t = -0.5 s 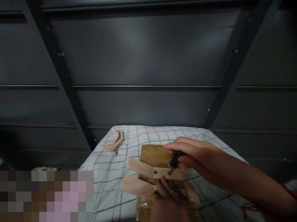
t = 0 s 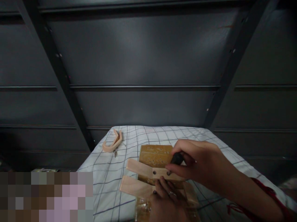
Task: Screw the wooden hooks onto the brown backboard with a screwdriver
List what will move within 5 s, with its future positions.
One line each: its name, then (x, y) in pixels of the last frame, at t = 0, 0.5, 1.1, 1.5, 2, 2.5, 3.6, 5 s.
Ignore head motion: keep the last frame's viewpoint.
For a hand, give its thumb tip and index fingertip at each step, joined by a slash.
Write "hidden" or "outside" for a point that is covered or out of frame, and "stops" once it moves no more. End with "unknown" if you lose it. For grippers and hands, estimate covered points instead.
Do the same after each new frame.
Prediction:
black-handled screwdriver: (175, 161) (172, 160) (176, 161) (172, 154) (172, 160) (179, 159) (171, 162) (172, 161)
left hand: (168, 194)/(170, 183) (173, 197)/(168, 182) (169, 195)/(168, 183) (167, 198)/(171, 184) (175, 198)/(169, 185) (169, 196)/(169, 183) (168, 197)/(171, 182) (174, 195)/(169, 183)
right hand: (171, 161)/(176, 163) (177, 156)/(166, 161) (172, 160)/(181, 163) (169, 151)/(173, 153) (175, 154)/(169, 158) (169, 150)/(184, 161) (169, 162)/(172, 161) (178, 158)/(168, 160)

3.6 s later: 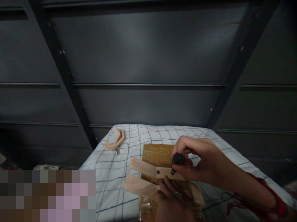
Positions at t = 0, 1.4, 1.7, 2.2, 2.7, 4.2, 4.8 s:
black-handled screwdriver: (177, 162) (178, 161) (179, 159) (179, 156) (179, 162) (178, 161) (183, 158)
left hand: (171, 197)/(174, 182) (178, 194)/(172, 182) (178, 191)/(173, 181) (174, 194)/(173, 182) (172, 196)/(172, 183) (185, 197)/(175, 182) (182, 196)/(178, 185)
right hand: (175, 161)/(179, 160) (185, 157)/(174, 159) (178, 158)/(181, 160) (178, 151)/(178, 157) (185, 158)/(177, 164) (180, 161)/(174, 161) (173, 146)/(188, 156)

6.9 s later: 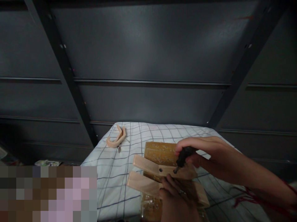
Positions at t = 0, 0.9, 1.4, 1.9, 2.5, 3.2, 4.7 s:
black-handled screwdriver: (181, 158) (183, 155) hidden hidden (174, 169) (190, 127) (179, 149)
right hand: (188, 153)/(177, 158) (173, 143)/(190, 154) (171, 168)/(164, 167) (188, 167)/(181, 169) (184, 156)/(173, 153) (196, 122)/(192, 112) (185, 148)/(176, 150)

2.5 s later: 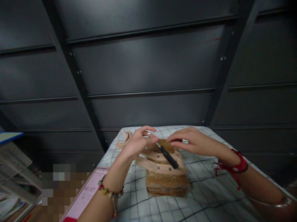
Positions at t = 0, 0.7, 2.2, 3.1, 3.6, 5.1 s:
black-handled screwdriver: (167, 155) (176, 125) (169, 136) (167, 135) (168, 139) (167, 137)
left hand: (158, 139)/(155, 132) (168, 160)/(164, 141) (169, 175)/(168, 162) (169, 173)/(167, 161) (168, 173)/(167, 161) (166, 173)/(167, 161)
right hand: (171, 145)/(165, 145) (179, 123)/(177, 116) (174, 141)/(168, 143) (170, 141)/(170, 144) (164, 138)/(168, 140) (168, 143)/(167, 143)

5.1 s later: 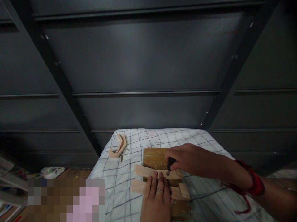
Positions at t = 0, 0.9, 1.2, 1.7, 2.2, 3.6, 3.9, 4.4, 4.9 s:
black-handled screwdriver: (170, 164) (164, 137) (149, 142) (158, 145) stops
curved wooden hook: (121, 150) (121, 150) (121, 150) (121, 150) (122, 146) (139, 132) (156, 150) (157, 159) (157, 159)
left hand: (165, 194)/(167, 178) (134, 181)/(137, 168) (111, 180)/(114, 174) (122, 164)/(124, 160) (122, 157)/(122, 155) (127, 143)/(127, 130) (143, 153)/(147, 147) (145, 162)/(148, 157) (145, 161)/(149, 157)
right hand: (170, 164)/(168, 164) (167, 136)/(163, 135) (152, 140)/(149, 139) (159, 145)/(157, 142) (158, 141)/(156, 138) (137, 131)/(136, 130) (153, 146)/(150, 145) (169, 160)/(164, 157) (172, 161)/(164, 155)

